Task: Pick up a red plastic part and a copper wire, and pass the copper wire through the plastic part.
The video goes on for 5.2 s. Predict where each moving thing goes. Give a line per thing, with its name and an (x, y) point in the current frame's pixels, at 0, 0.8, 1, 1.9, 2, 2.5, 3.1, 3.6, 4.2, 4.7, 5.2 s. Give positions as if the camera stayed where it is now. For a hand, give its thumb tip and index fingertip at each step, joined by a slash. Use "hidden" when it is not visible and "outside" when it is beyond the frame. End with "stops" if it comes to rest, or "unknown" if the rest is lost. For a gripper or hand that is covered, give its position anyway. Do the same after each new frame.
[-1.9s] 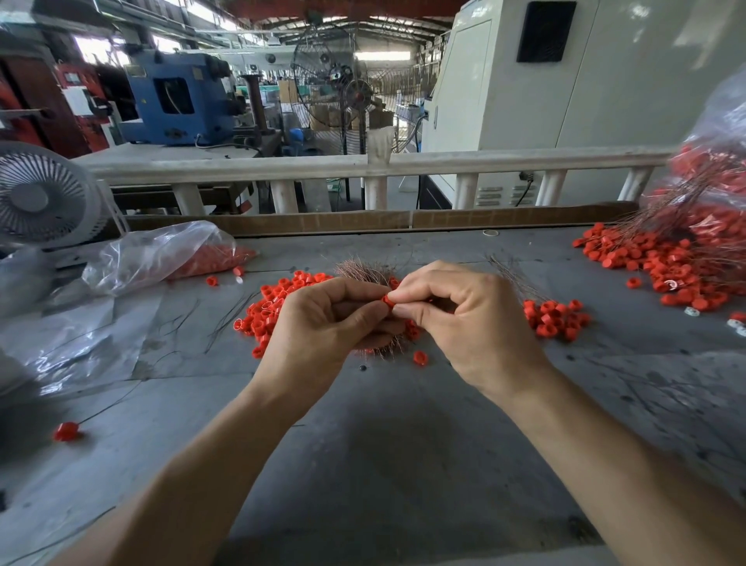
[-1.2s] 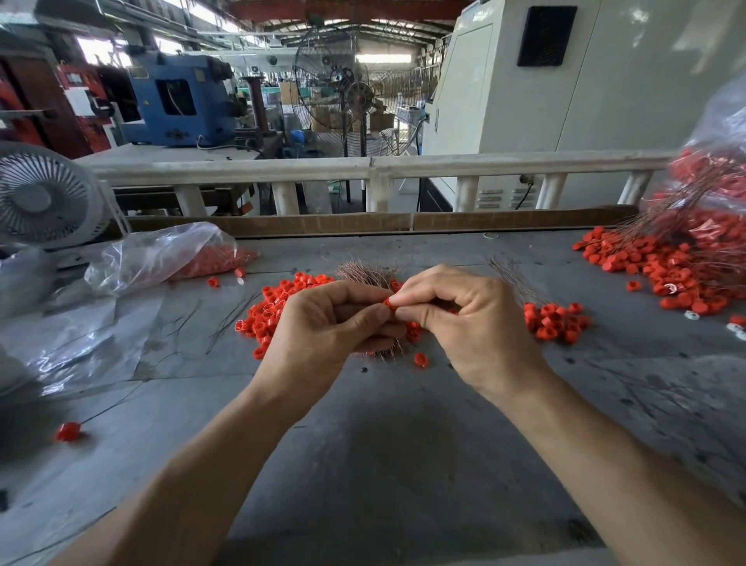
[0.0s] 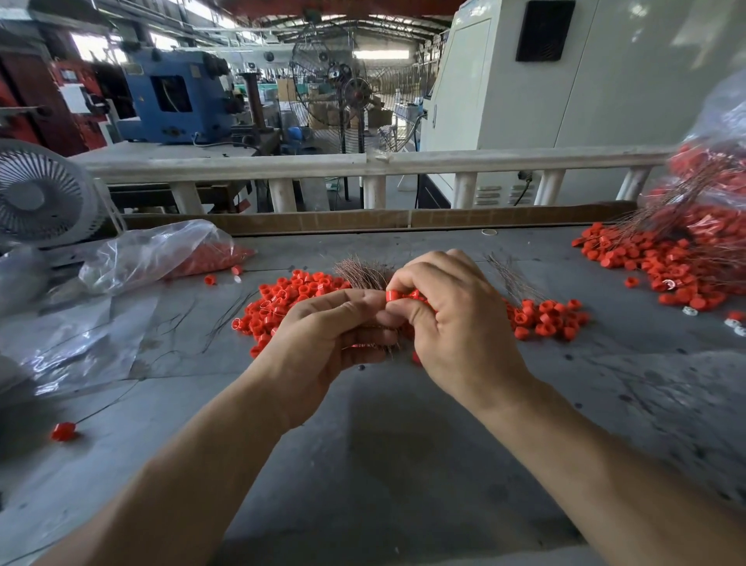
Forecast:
red plastic cap: (393, 296) (389, 297) (387, 293) (379, 308) (380, 310) (377, 315) hidden hidden hidden hidden hidden
thin copper wire: hidden (346, 282) (340, 279) (297, 251) (320, 266) (342, 289) (516, 280) (514, 282) hidden hidden hidden
left hand: (375, 302)/(390, 307) (368, 300)/(378, 303) (363, 298)/(371, 294) (342, 282)/(344, 282) (335, 279)/(337, 280) (328, 283)/(330, 282) (331, 299)/(344, 293) (331, 308)/(346, 301) (364, 329)/(361, 326) (341, 332)/(345, 329) (345, 336)/(343, 320)
right hand: (396, 297)/(403, 301) (388, 303)/(379, 284) (387, 301)/(378, 275) (380, 313)/(368, 304) (381, 315)/(371, 308) (377, 323)/(371, 312) (540, 300)/(528, 294) (532, 299)/(533, 294) (395, 324)/(393, 311) (379, 324)/(380, 324) (374, 326)/(373, 321)

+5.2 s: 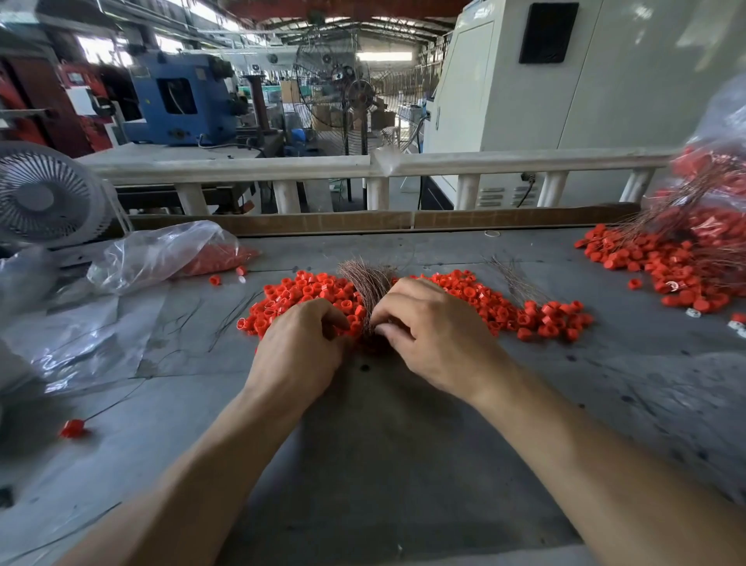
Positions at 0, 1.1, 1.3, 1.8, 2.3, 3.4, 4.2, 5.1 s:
left hand: (349, 336)/(347, 319) (368, 305)/(369, 291) (371, 302)/(375, 285) (373, 303)/(363, 287) (364, 301)/(364, 287) (369, 302)/(371, 284) (367, 299)/(376, 279) (367, 295)/(377, 278)
right hand: (377, 326)/(376, 321) (389, 285)/(385, 281) (390, 289)/(381, 280) (394, 290)/(385, 285) (390, 290)/(379, 284) (389, 293)/(385, 277) (393, 295)/(388, 259) (392, 290)/(401, 242)

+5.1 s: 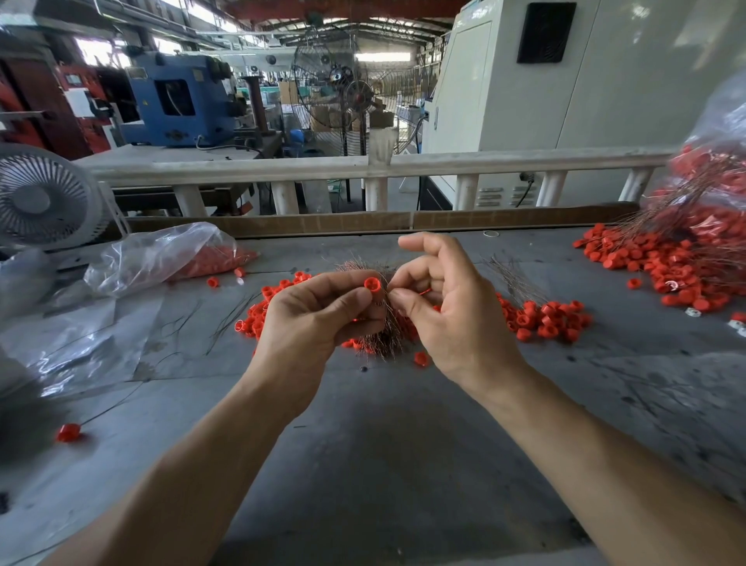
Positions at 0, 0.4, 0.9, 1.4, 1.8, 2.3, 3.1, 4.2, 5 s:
red plastic cap: (372, 285) (371, 282) (369, 285) (375, 284) (375, 284) (372, 282) (353, 267) (368, 284) (386, 296)
small red plastic insert: hidden hidden hidden hidden hidden hidden hidden (450, 310) (401, 287)
left hand: (365, 297)/(375, 280) (363, 291)/(374, 281) (363, 294)/(371, 283) (363, 294)/(376, 277) (364, 294)/(374, 277) (362, 291)/(374, 277) (349, 277)/(355, 268) (366, 297)/(365, 284) (383, 304)/(387, 293)
right hand: (390, 292)/(399, 244) (392, 296)/(410, 224) (394, 293)/(391, 286) (396, 289)/(390, 283) (396, 289)/(389, 283) (392, 292)/(395, 259) (412, 292)/(415, 244) (429, 314)/(431, 315) (405, 296)/(403, 286)

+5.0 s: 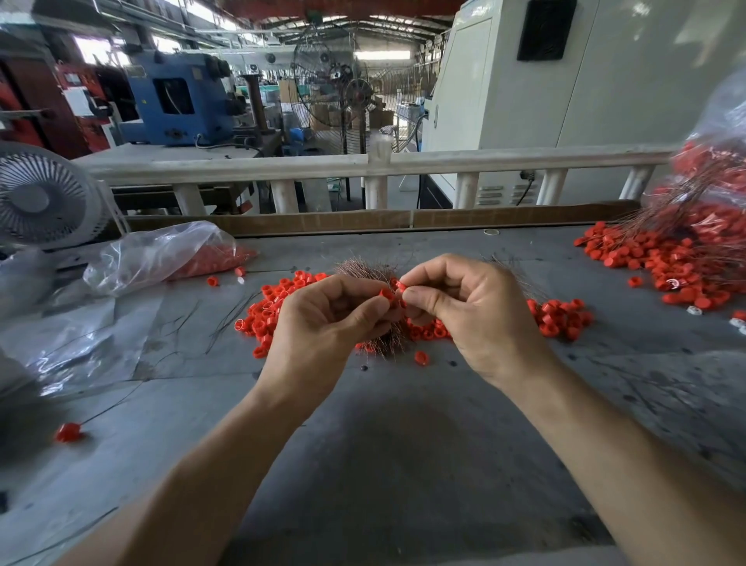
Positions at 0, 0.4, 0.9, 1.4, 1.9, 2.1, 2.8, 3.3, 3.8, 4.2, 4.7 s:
left hand: (383, 303)/(387, 292) (386, 304)/(391, 289) (387, 302)/(393, 287) (374, 295)/(382, 291) (375, 300)/(389, 297) (374, 299)/(386, 301) (374, 297)/(379, 301) (374, 302)/(382, 303) (373, 297)/(381, 302) (373, 293)/(387, 298) (371, 302)/(379, 309)
right hand: (405, 294)/(403, 285) (397, 299)/(395, 288) (397, 303)/(390, 294) (384, 294)/(385, 283) (396, 287)/(396, 288) (396, 287)/(397, 288) (386, 293)/(388, 286) (385, 297)/(389, 293) (392, 288)/(396, 290) (388, 289)/(397, 285) (383, 296)/(389, 292)

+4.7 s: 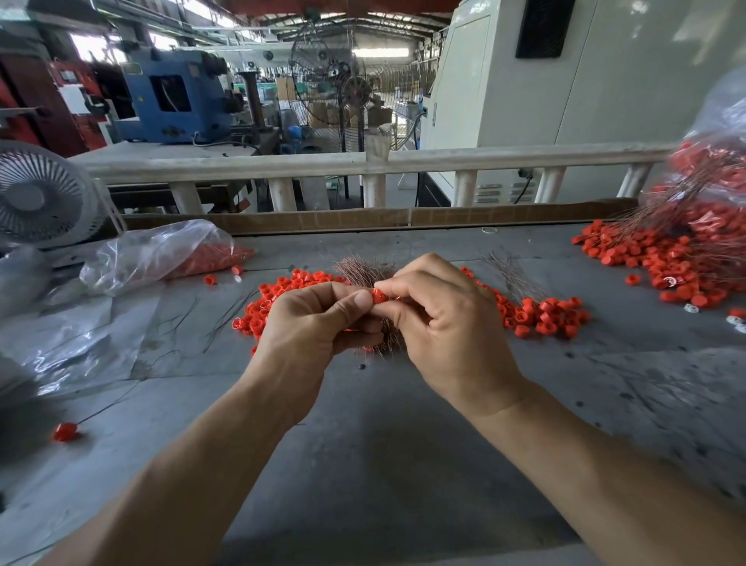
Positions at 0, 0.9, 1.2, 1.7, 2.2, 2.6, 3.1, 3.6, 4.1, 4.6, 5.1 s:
red plastic cap: (378, 295) (377, 290) (379, 286) (378, 285) (373, 288) (387, 295) (376, 294) (369, 302) (386, 308) (394, 325) (490, 279)
thin copper wire: hidden hidden hidden hidden hidden hidden hidden (314, 240) (338, 282) (351, 298) (449, 240)
left hand: (369, 300)/(377, 307) (366, 296)/(375, 288) (377, 298)/(379, 285) (378, 297)/(379, 285) (369, 302)/(370, 295) (375, 302)/(381, 304) (364, 280)/(395, 314) (356, 283)/(371, 287) (317, 277)/(336, 292) (300, 291)/(319, 305) (320, 290)/(334, 297)
right hand: (381, 294)/(387, 291) (395, 286)/(388, 282) (400, 283)/(389, 280) (397, 282)/(388, 277) (374, 306)/(381, 284) (388, 294)/(395, 293) (383, 287)/(384, 287) (365, 309)/(372, 291) (388, 316)/(376, 306) (395, 331)/(384, 321) (485, 277)/(484, 273)

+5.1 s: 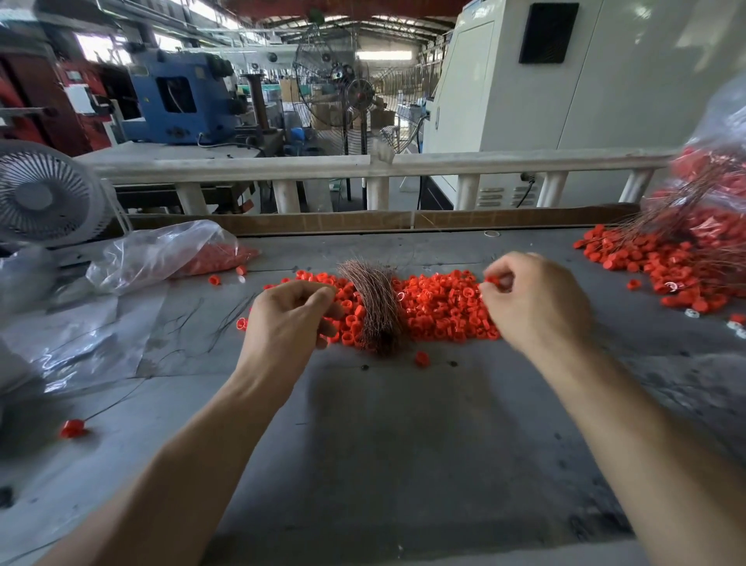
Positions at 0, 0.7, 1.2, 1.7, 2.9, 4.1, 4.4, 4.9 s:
thin copper wire: (452, 243) (501, 271) hidden hidden hidden hidden hidden hidden
thin copper wire: hidden hidden hidden hidden (435, 338) (393, 299) (397, 298) (405, 296)
left hand: (325, 291)/(339, 298) (364, 334)/(358, 327) (379, 338)/(377, 320) (389, 314)/(398, 303) (340, 330)/(340, 331) (379, 310)/(385, 284) (378, 307)/(387, 282) (373, 308)/(384, 285)
right hand: (487, 280)/(487, 276) (508, 287)/(514, 281) (390, 329)/(387, 317) (380, 317)/(378, 308) (428, 280)/(416, 270) (396, 301)/(393, 304) stops

